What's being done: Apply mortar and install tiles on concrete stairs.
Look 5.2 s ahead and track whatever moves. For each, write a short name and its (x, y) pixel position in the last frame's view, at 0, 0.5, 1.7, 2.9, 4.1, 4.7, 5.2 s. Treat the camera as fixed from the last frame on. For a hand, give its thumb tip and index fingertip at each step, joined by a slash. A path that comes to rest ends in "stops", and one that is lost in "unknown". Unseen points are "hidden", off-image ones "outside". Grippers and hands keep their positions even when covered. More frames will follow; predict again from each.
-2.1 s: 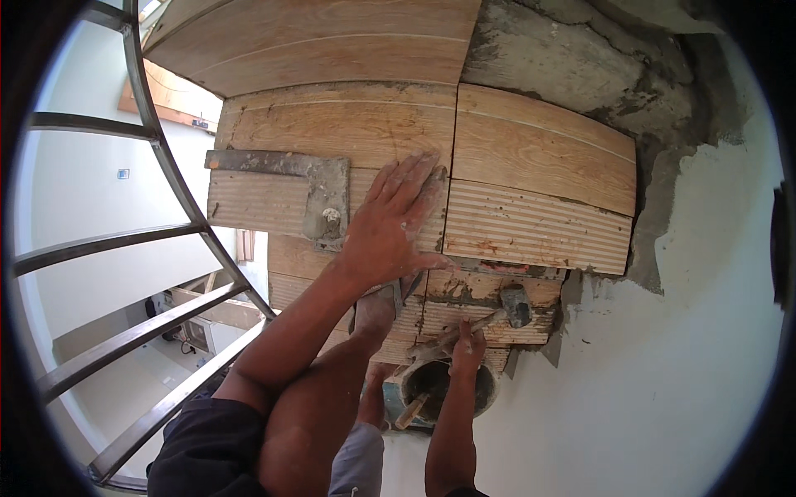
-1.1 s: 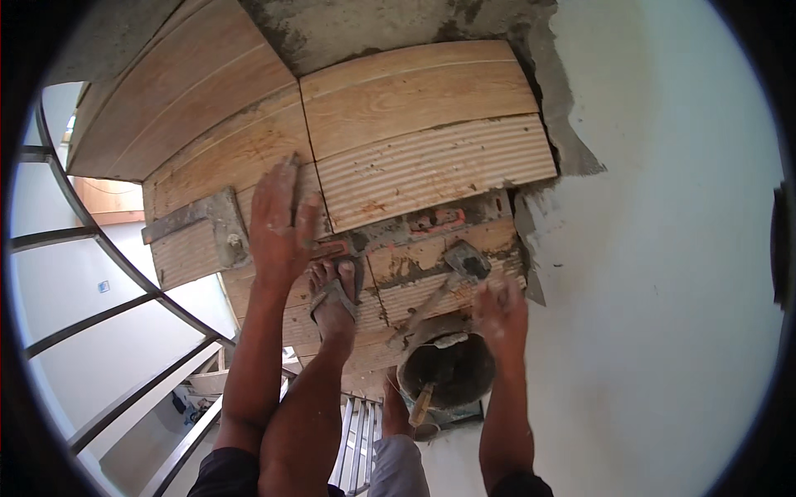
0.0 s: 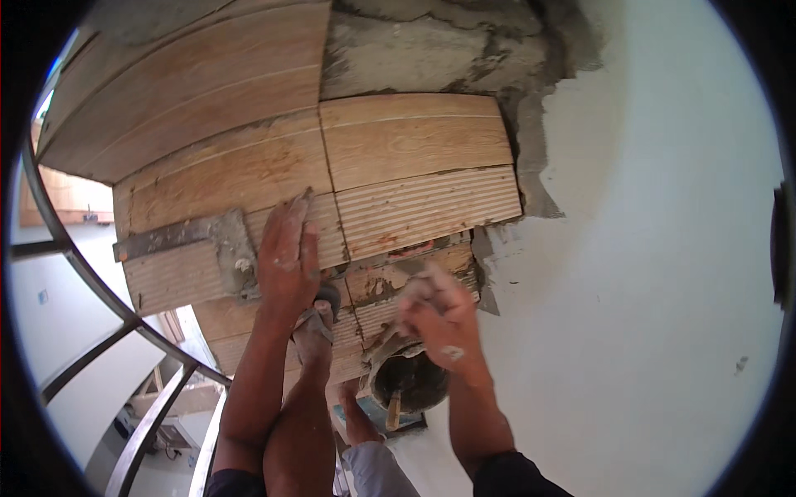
rubber mallet with wooden handle: (421, 297) (421, 297) (421, 297) (430, 296) (442, 437) (378, 324) (265, 213)
left hand: (314, 228)/(308, 201) (320, 235)/(312, 209) (322, 225)/(303, 195) (334, 231)/(312, 201) (366, 294)/(330, 253) (486, 387)/(415, 348) (467, 435)/(376, 374)
right hand: (408, 298)/(409, 262) (589, 258)/(590, 242) (420, 349)/(419, 352) (412, 301)/(420, 301) (424, 430)/(430, 436) (385, 362)/(395, 336) (320, 352)/(316, 330)

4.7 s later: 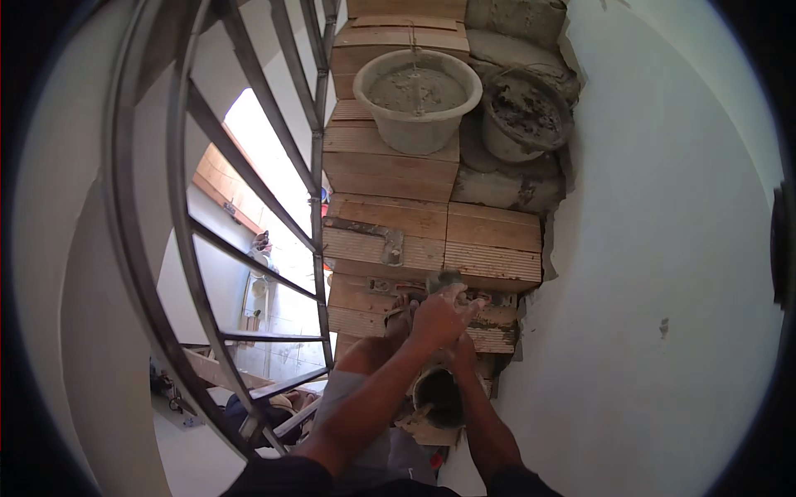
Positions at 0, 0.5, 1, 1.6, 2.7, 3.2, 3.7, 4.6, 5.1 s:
rubber mallet with wooden handle: (445, 291) (410, 238) (419, 242) stops
left hand: (481, 304)/(458, 289) (464, 279)/(443, 267) (479, 290)/(460, 274) (457, 387)/(447, 402) (416, 422)/(408, 412) (408, 400)/(405, 390) (356, 322)/(350, 320) (352, 329)/(347, 329) (393, 160)/(402, 174)
right hand: (438, 332)/(449, 327) (397, 338)/(401, 323) (472, 445)/(470, 447) (454, 442)/(452, 451) (446, 442)/(444, 442) (445, 441)/(449, 435) (492, 394)/(489, 403) (487, 395)/(490, 421) (504, 381)/(499, 395)

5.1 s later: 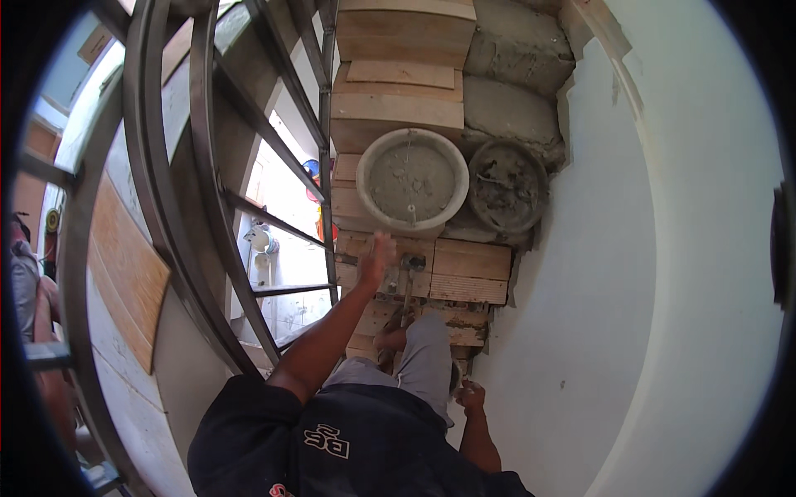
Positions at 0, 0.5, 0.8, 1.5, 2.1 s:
white bucket of mortar: (412, 181) (400, 172) (404, 192) outside outside
left hand: (379, 234)/(387, 235) (401, 132)/(403, 160) (427, 148)/(418, 174) unknown
right hand: (462, 376)/(460, 384) (483, 356)/(477, 363) (490, 397)/(484, 400) (520, 305)/(513, 314) (507, 288)/(502, 305)

